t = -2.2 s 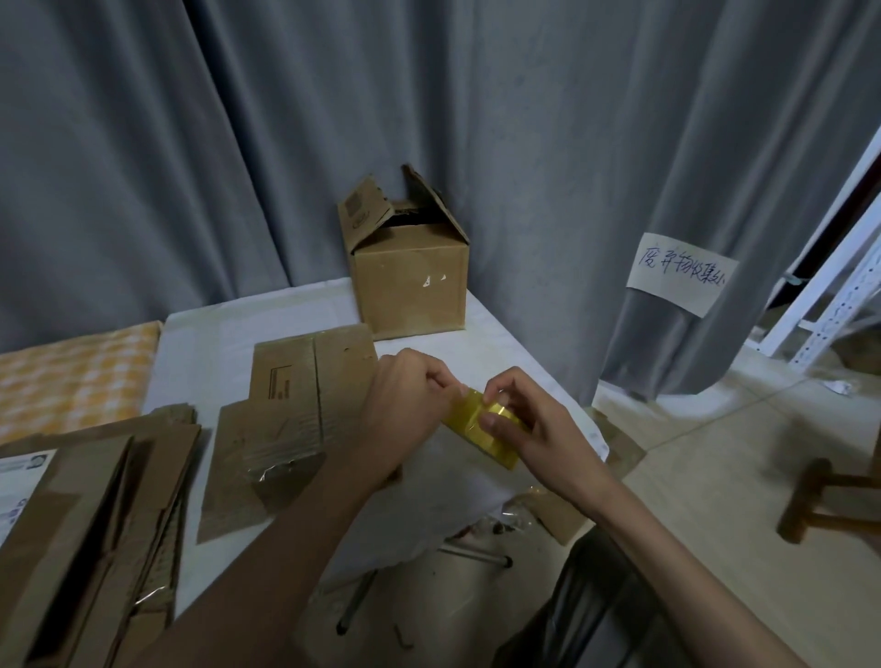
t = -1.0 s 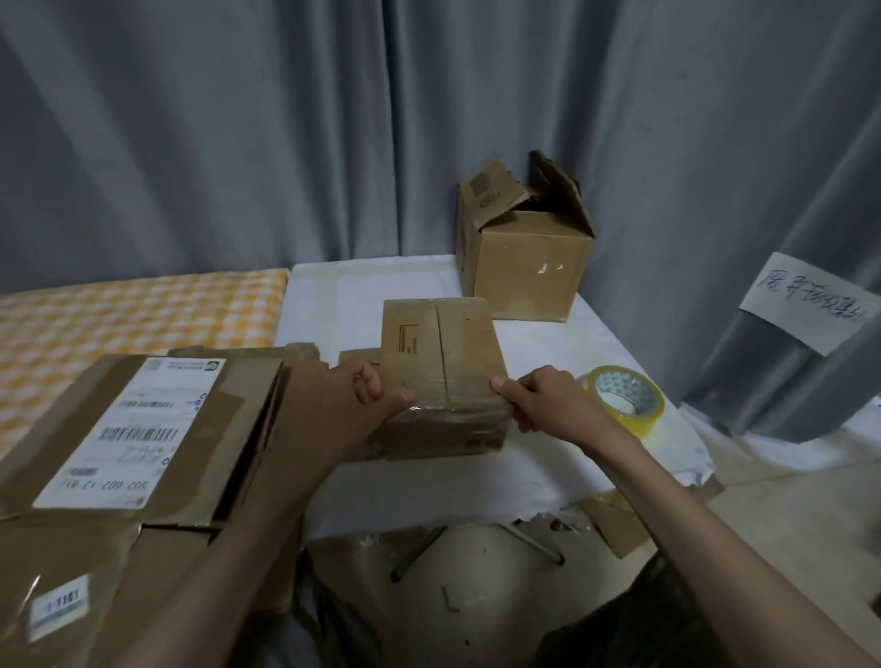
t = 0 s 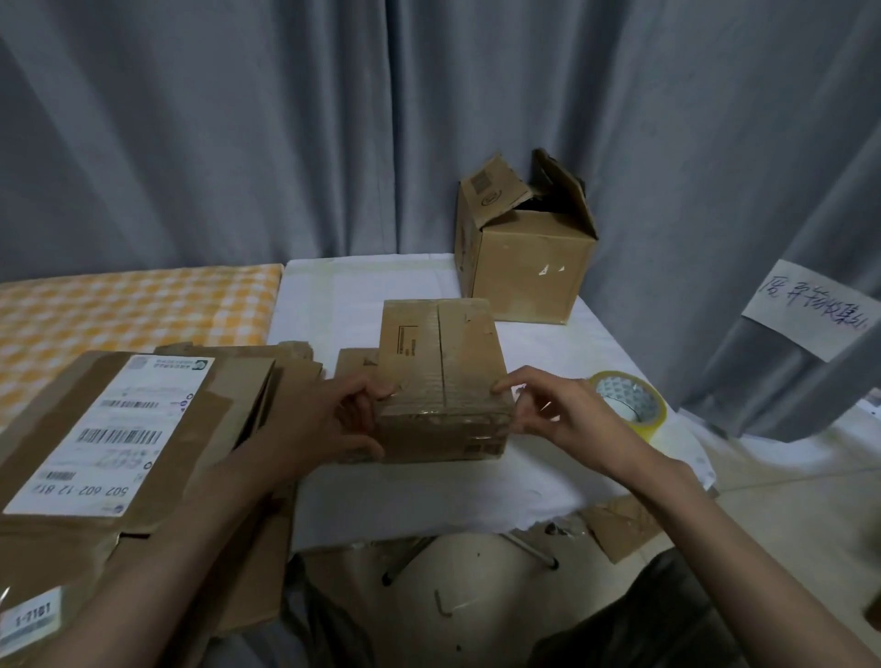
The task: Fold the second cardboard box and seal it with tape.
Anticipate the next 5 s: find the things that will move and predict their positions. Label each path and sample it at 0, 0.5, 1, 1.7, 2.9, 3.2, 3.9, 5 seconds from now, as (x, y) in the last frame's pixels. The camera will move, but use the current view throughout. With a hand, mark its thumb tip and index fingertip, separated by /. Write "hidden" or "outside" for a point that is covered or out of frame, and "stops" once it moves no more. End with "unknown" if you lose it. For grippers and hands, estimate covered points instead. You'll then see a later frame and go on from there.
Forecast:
small SF cardboard box: (440, 379) (440, 379) (445, 377) (439, 398) (452, 419) (448, 404) (440, 317) (433, 366)
strip of clear tape: (443, 405) (445, 404) (475, 405) hidden hidden hidden hidden hidden
left hand: (385, 450)/(389, 398) (402, 411)/(377, 404) (462, 413)/(480, 365) (432, 324)/(413, 289) (432, 377)/(414, 329) (406, 325)/(377, 331) (363, 333)/(360, 303) (379, 351)/(361, 331)
right hand: (513, 422)/(501, 392) (502, 416)/(501, 402) (506, 416)/(504, 403) (516, 385)/(547, 387) (519, 353)/(528, 363) (518, 344)/(520, 378) (518, 363)/(516, 322) (517, 410)/(521, 401)

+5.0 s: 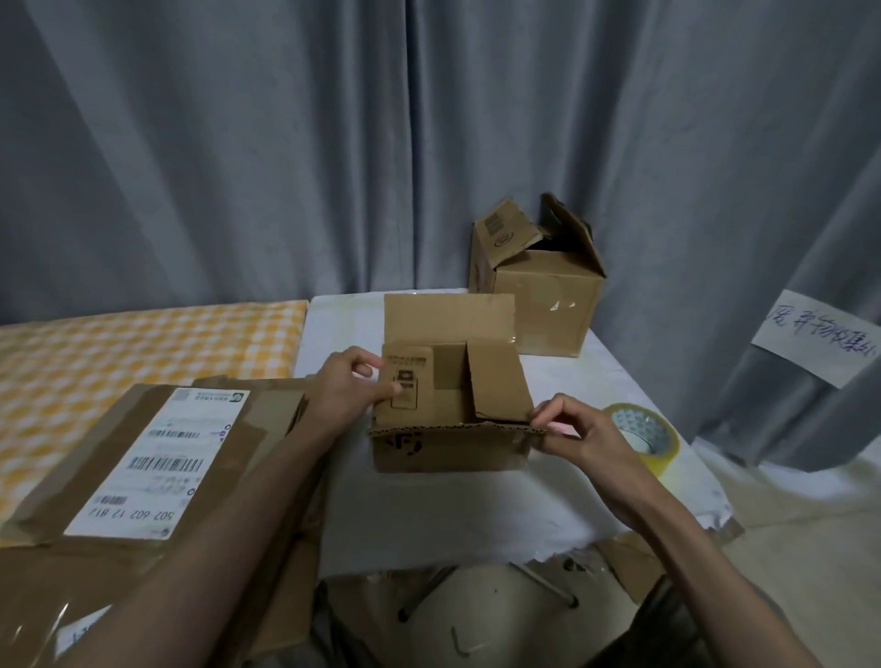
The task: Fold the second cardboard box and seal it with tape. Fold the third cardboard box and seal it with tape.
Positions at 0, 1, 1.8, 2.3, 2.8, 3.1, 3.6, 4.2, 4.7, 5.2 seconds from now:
small SF cardboard box: (452, 399) (444, 424) (437, 405) (427, 365) (423, 304) (423, 291) (409, 313) (432, 275) stops
cardboard box with white shipping label: (154, 489) (154, 489) (154, 489) (154, 489) (154, 489) (154, 489) (154, 489) (214, 501) (361, 429) (478, 439)
left hand: (401, 385)/(385, 366) (389, 387)/(392, 386) (419, 422)/(404, 376) (418, 389)/(399, 349) (413, 326)/(400, 302) (414, 309)/(402, 288) (363, 298)/(359, 288) (204, 473)/(199, 437) (348, 413)/(348, 389) (459, 527)/(427, 431)
right hand: (532, 442)/(536, 433) (507, 373)/(531, 386) (474, 387)/(488, 357) (474, 386)/(482, 352) (460, 330)/(463, 319) (458, 314)/(463, 299) (448, 300)/(451, 295) (256, 415)/(273, 411) (449, 400)/(438, 390) (572, 481)/(581, 462)

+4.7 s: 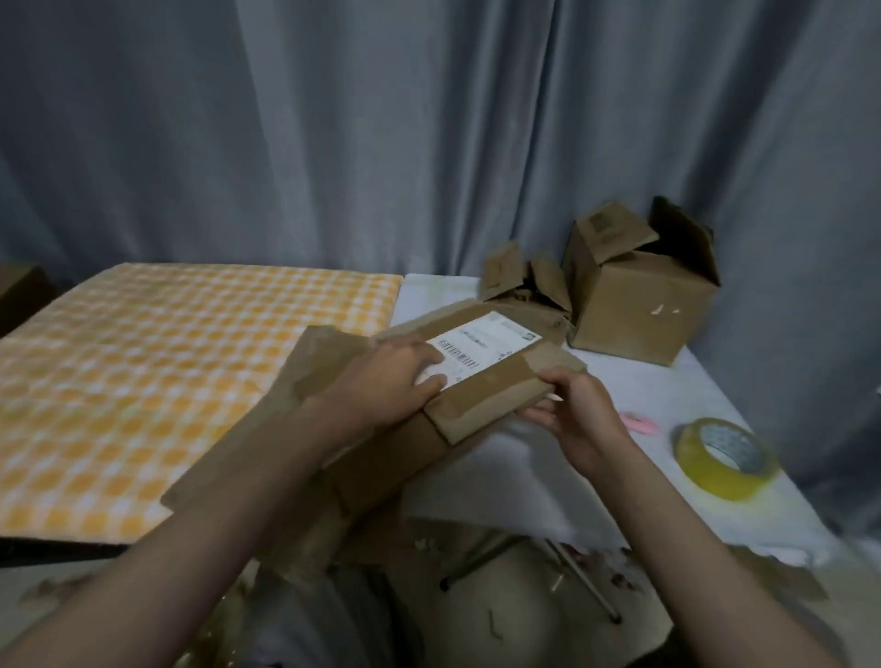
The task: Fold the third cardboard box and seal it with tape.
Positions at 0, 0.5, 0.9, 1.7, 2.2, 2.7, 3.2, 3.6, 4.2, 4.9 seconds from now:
cardboard box with white shipping label: (434, 399) (540, 431) (538, 427) (530, 374) (517, 384) (547, 385) (555, 392) (545, 390) (557, 394) (514, 390)
left hand: (445, 372)/(444, 352) (532, 497)/(506, 407) (505, 471)/(499, 424) (488, 268)/(462, 304) (465, 268)/(460, 306) (475, 314)/(492, 330) (587, 272)/(545, 297) (549, 287)/(536, 298) (501, 310)/(510, 297) (479, 314)/(481, 308)
right hand: (538, 377)/(528, 367) (649, 482)/(659, 465) (664, 444)/(645, 450) (682, 330)/(673, 345) (656, 339)/(642, 335) (701, 294)/(682, 317) (682, 311)/(673, 357) (666, 329)/(652, 364) (689, 327)/(664, 337) (630, 360)/(606, 375)

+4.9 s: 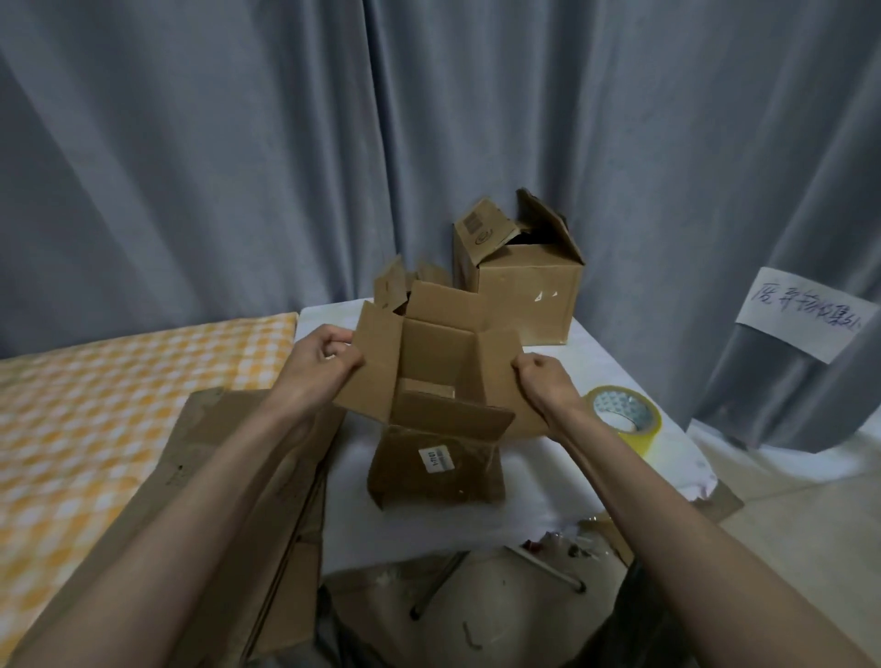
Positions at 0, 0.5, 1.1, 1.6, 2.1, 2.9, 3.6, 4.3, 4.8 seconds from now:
yellow packing tape roll: (622, 419) (622, 419) (622, 419) (622, 419) (622, 419) (622, 419) (622, 419) (622, 419) (605, 413)
cardboard box with white shipping label: (440, 399) (462, 412) (469, 409) (467, 407) (474, 417) (468, 419) (473, 425) (465, 434) (467, 434)
left hand: (362, 348)/(363, 340) (381, 406)/(387, 399) (441, 433)/(398, 361) (441, 420)/(395, 360) (456, 416)/(437, 327) (413, 318)/(407, 305) (462, 377)/(438, 332) (441, 391)/(433, 344) (444, 441)/(434, 351)
right hand: (520, 355)/(504, 374) (535, 353)/(517, 369) (537, 345)/(522, 361) (512, 332)/(482, 288) (512, 342)/(488, 337) (475, 366)/(471, 340) (468, 372)/(478, 337) (474, 360)/(460, 339) (624, 435)/(609, 422)

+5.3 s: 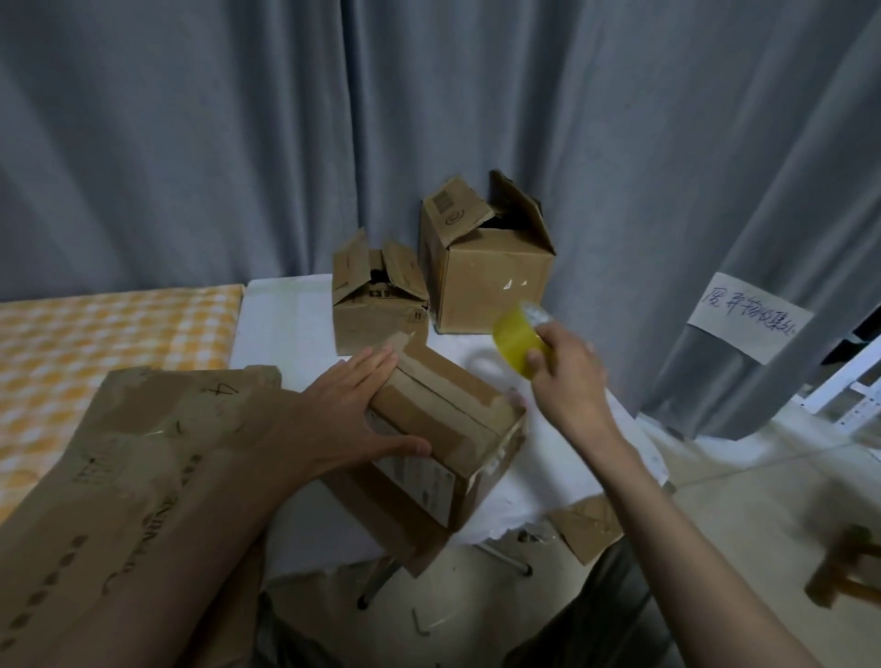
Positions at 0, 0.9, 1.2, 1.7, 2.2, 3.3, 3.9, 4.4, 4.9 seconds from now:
yellow packing tape roll: (527, 339) (439, 328) (440, 326) (452, 325) (436, 325) (392, 331) (389, 325) (406, 334) (417, 337)
cardboard box with white shipping label: (440, 434) (414, 433) (414, 433) (414, 433) (414, 433) (414, 433) (409, 425) stops
left hand: (424, 445)/(396, 344) (421, 308)/(436, 294) (434, 319)/(437, 305) (407, 266)/(408, 267) (373, 288)/(377, 284) (358, 341)/(366, 339) (356, 330)/(367, 344) (369, 329)/(369, 338) (383, 374)/(391, 329)
right hand: (538, 352)/(530, 336) (461, 357)/(449, 344) (460, 356)/(448, 343) (453, 337)/(469, 343) (446, 352)/(467, 330) (418, 370)/(438, 335) (422, 354)/(433, 319) (438, 335)/(443, 308) (434, 351)/(447, 340)

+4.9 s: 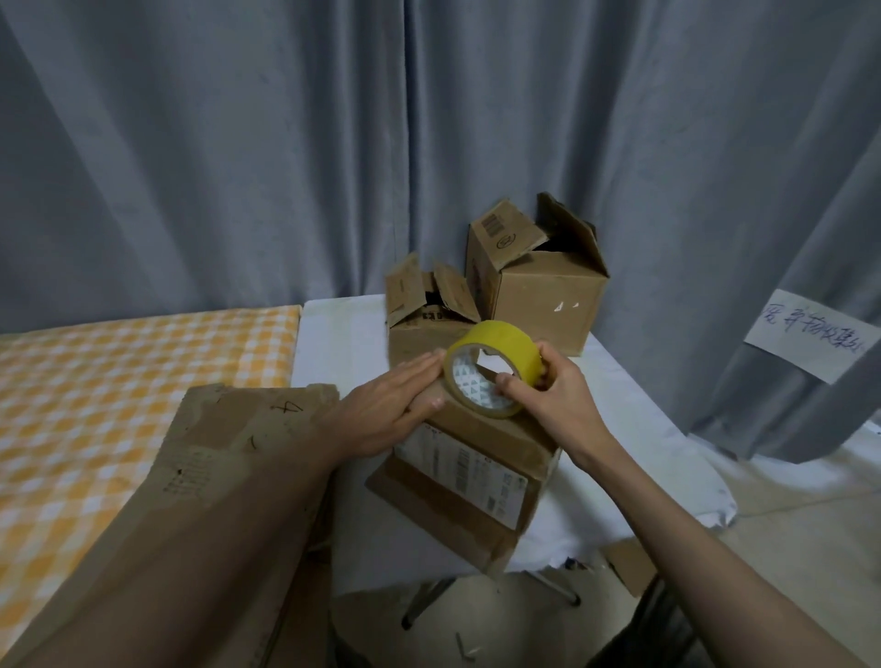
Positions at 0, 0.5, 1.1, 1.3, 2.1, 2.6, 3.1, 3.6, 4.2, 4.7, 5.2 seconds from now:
yellow packing tape roll: (493, 366) (554, 402) (549, 402) (560, 407) (624, 499) (536, 484) (521, 487) stops
cardboard box with white shipping label: (471, 448) (478, 447) (486, 455) (486, 458) (499, 452) (469, 424) (464, 407) (464, 395) (459, 397) (456, 392) (455, 390)
small pink box cutter: hidden hidden (589, 437) (589, 437) (589, 437) (589, 437) (589, 437) (580, 432) (582, 419) (524, 439) (514, 442)
left hand: (443, 397)/(447, 351) (452, 423)/(452, 355) (490, 455)/(486, 374) (492, 456)/(488, 377) (486, 448)/(501, 388) (456, 409)/(468, 372) (480, 417)/(458, 369) (531, 453)/(473, 374) stops
right hand: (495, 375)/(507, 364) (540, 384)/(550, 378) (547, 414)/(554, 383) (567, 423)/(573, 401) (609, 488)/(606, 464) (527, 482)/(535, 450) (542, 465)/(533, 477) (574, 422)/(559, 451) (571, 415)/(573, 412) (523, 435)/(506, 427) (516, 442)/(499, 433)

